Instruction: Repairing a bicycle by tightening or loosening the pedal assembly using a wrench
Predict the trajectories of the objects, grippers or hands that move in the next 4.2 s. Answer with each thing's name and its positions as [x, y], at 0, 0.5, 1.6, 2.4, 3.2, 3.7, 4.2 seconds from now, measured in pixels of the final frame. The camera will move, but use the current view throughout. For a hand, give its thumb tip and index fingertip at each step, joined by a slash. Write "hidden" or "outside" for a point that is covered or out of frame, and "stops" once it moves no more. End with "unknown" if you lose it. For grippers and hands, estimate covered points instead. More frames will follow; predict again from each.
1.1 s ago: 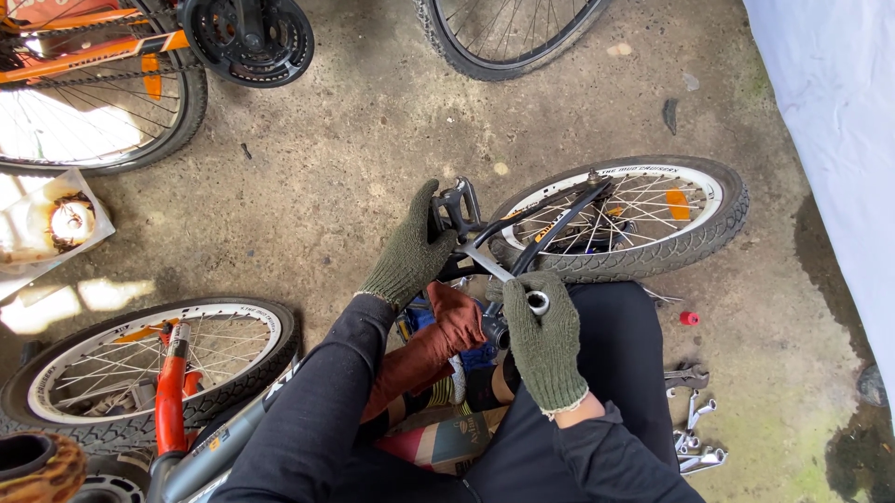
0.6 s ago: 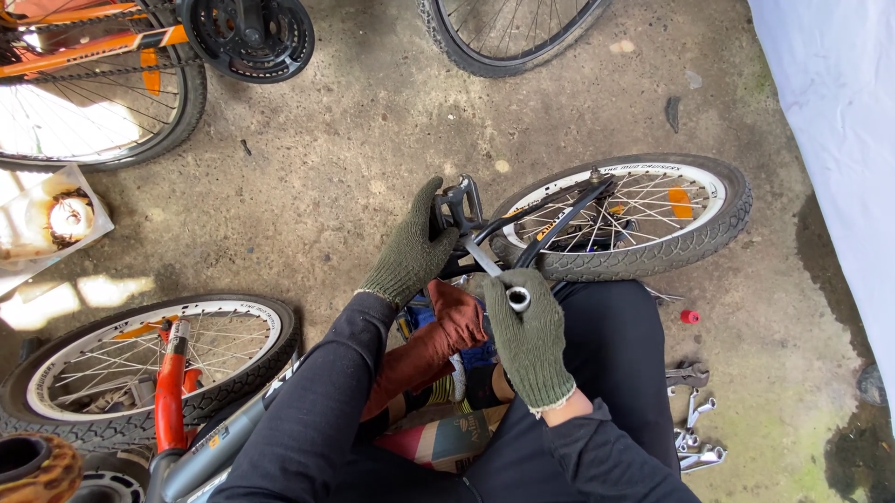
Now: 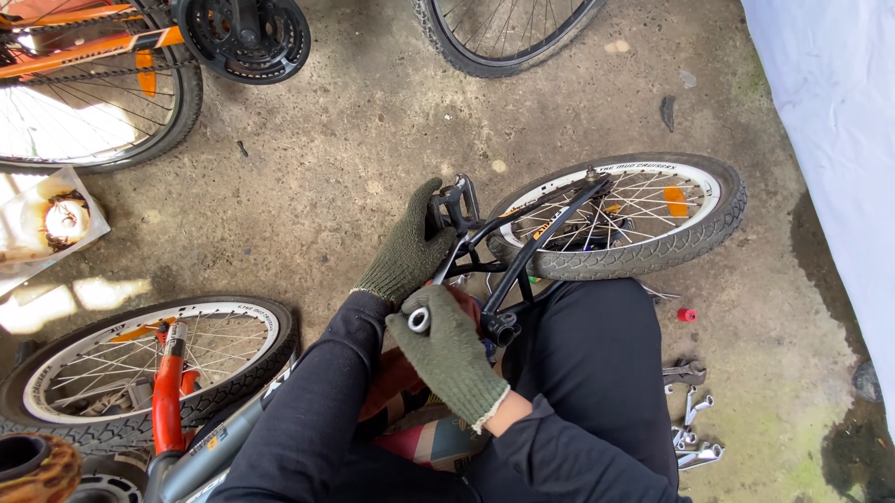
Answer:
silver metal wrench: [442, 275] [511, 275] [538, 195] [520, 213] [503, 208] [501, 208] [515, 202]
left hand: [451, 234]/[439, 180] [446, 234]/[435, 181] [438, 232]/[419, 178] [436, 231]/[414, 181] [433, 238]/[416, 183] [439, 225]/[419, 175] [446, 225]/[425, 172]
right hand: [387, 319]/[408, 305] [518, 291]/[517, 298] [570, 179]/[573, 166] [576, 182]/[573, 188] [530, 184]/[527, 184] [530, 154]/[531, 157] [559, 160]/[548, 185]

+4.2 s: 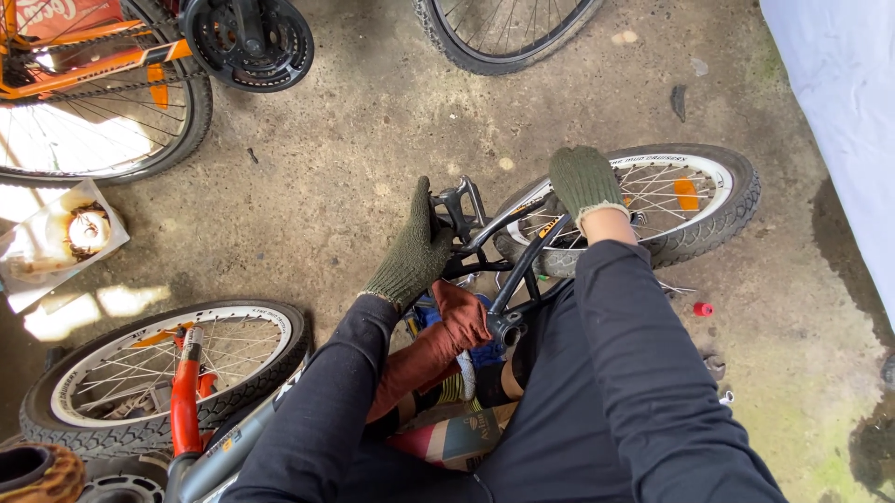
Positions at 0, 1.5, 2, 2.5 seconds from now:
right hand: [565, 162]/[554, 187] [555, 206]/[547, 198] [555, 206]/[531, 205] [560, 214]/[540, 208]

